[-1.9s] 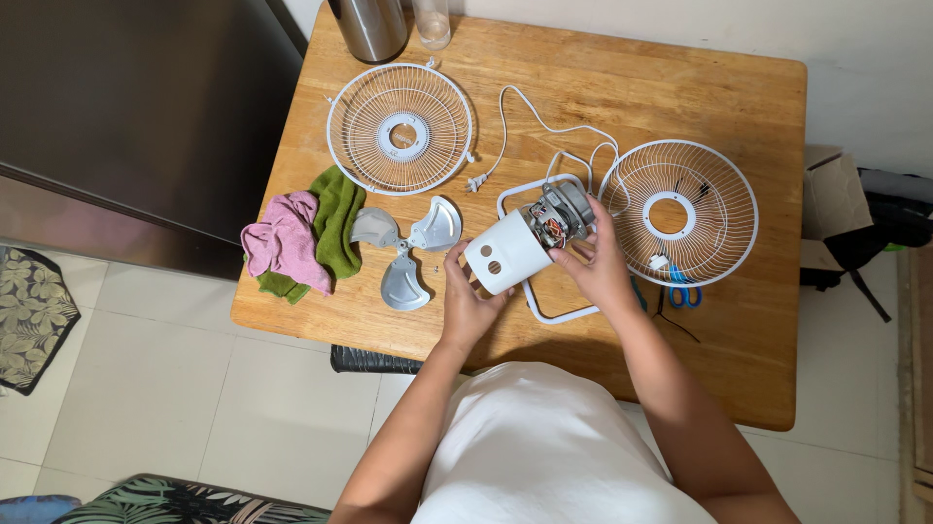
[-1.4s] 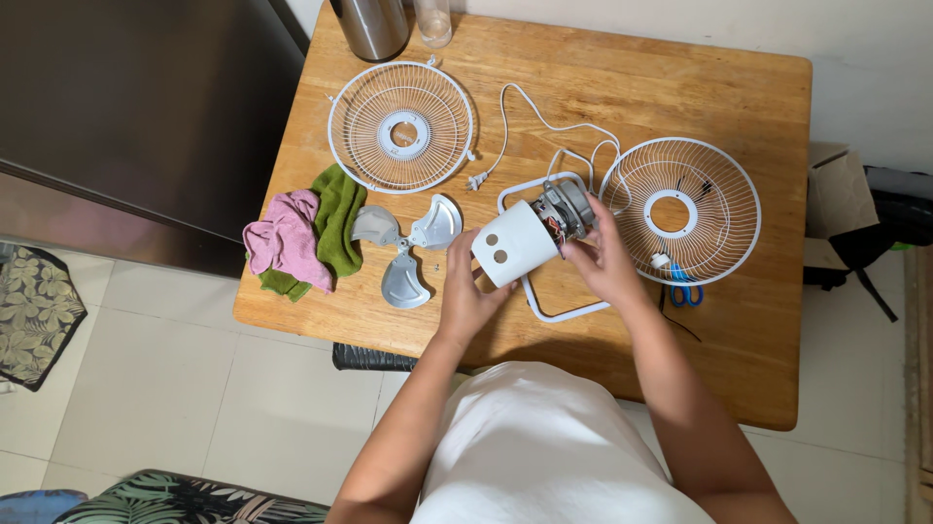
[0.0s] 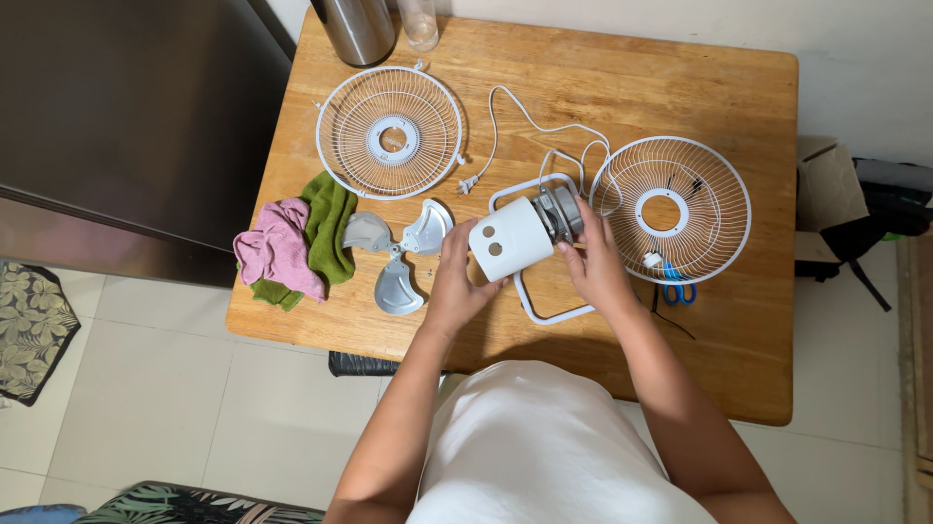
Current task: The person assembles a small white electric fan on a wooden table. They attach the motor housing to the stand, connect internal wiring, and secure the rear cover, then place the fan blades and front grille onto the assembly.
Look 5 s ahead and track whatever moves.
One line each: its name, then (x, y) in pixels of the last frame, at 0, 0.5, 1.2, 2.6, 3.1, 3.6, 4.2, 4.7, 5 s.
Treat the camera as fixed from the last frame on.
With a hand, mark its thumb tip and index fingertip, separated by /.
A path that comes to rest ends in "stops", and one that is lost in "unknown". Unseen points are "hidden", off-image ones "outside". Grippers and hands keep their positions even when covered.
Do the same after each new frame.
white plastic motor cover: (510, 240) (514, 243) (515, 236) (611, 219) (601, 232) (632, 258) (610, 234) (612, 227) (602, 233)
white fan stand with motor and cord: (558, 230) (562, 231) (563, 228) (571, 288) (572, 301) (584, 314) (575, 302) stops
left hand: (505, 281)/(476, 220) (515, 283)/(484, 226) (515, 279)/(476, 212) (541, 225)/(528, 201) (539, 255)/(546, 221) (564, 217)/(559, 201) (550, 227)/(539, 191) (547, 264)/(544, 244) (549, 266)/(545, 245)
right hand: (562, 247)/(578, 199) (568, 249)/(582, 201) (593, 224)/(587, 193) (573, 306)/(556, 278) (577, 320)/(556, 297) (590, 344)/(566, 316) (584, 329)/(555, 305) (581, 322)/(553, 296) (575, 324)/(549, 301)

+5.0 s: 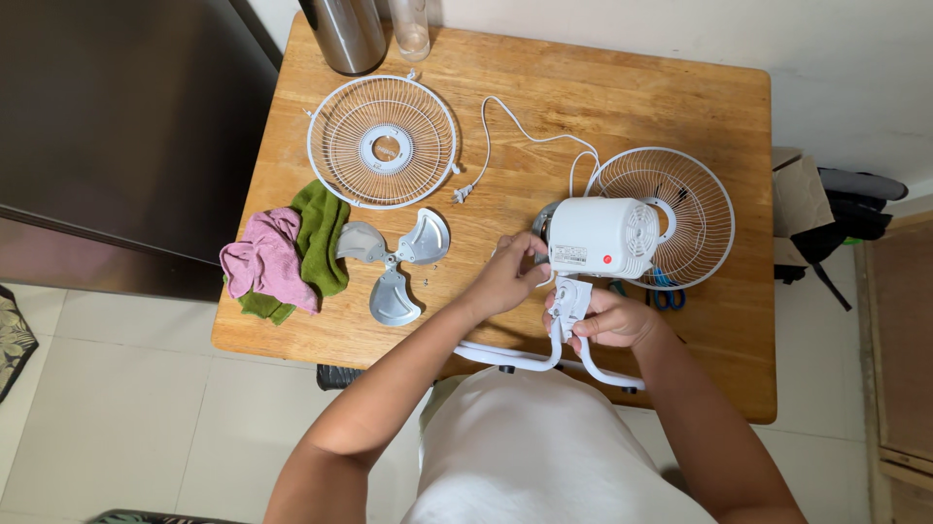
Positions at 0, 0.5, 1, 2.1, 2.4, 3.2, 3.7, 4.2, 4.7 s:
white plastic motor cover: (602, 239) (586, 241) (570, 241) (567, 241) (560, 239) (552, 237) (545, 235) stops
white fan stand with motor and cord: (569, 306) (554, 309) (543, 304) (540, 303) (539, 303) (541, 301) (539, 299) (535, 301) (533, 305)
left hand: (549, 271)/(544, 251) (545, 282)/(536, 271) (530, 277)/(530, 271) (531, 282)/(528, 271) (528, 282)/(522, 271) (532, 279)/(512, 245) (518, 274)/(505, 244) (512, 227)/(523, 244) (518, 241)/(515, 261)
right hand: (578, 329)/(550, 306) (559, 327)/(539, 305) (546, 320)/(527, 306) (566, 262)/(586, 207) (556, 262)/(577, 209) (547, 264)/(563, 205) (541, 265)/(555, 205) (539, 265)/(551, 205) (541, 270)/(557, 211)

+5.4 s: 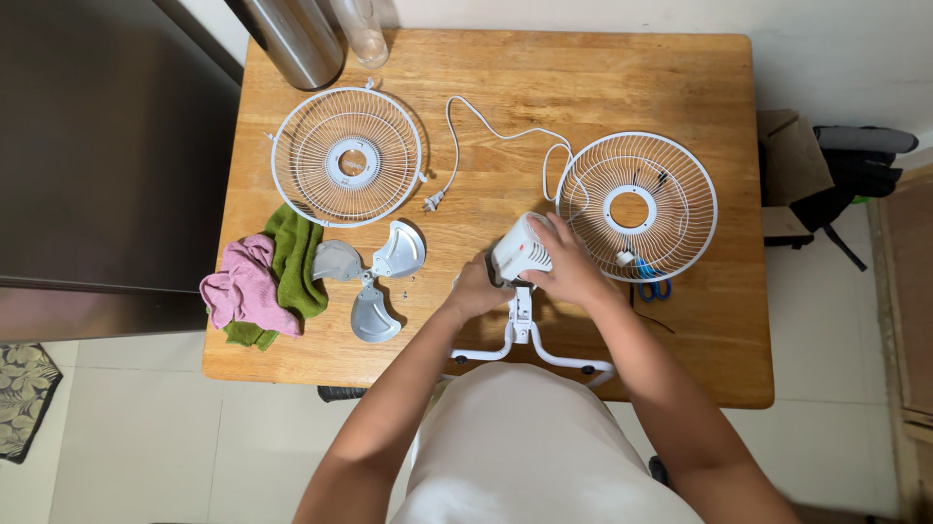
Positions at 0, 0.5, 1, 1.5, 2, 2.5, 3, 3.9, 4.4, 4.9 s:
white plastic motor cover: (522, 247) (523, 247) (526, 247) (526, 247) (515, 249) (522, 250) (519, 251) (522, 275) (526, 281) (522, 273)
white fan stand with motor and cord: (520, 313) (519, 314) (520, 314) (520, 314) (517, 315) (521, 312) (519, 314) (525, 342) (524, 350) (514, 339)
left hand: (511, 294)/(501, 252) (510, 288)/(491, 260) (517, 285)/(493, 263) (518, 285)/(492, 261) (507, 291)/(483, 254) (482, 252)/(496, 254) (483, 249)/(500, 244) (482, 250)/(502, 238) (484, 256)/(507, 248) (485, 264)/(506, 265)
right hand: (524, 278)/(531, 217) (522, 270)/(525, 218) (528, 268)/(532, 218) (524, 269)/(531, 218) (516, 279)/(514, 226) (524, 280)/(526, 222) (524, 285)/(533, 214) (526, 319)/(531, 238) (529, 324)/(532, 239) (524, 314)/(531, 236)

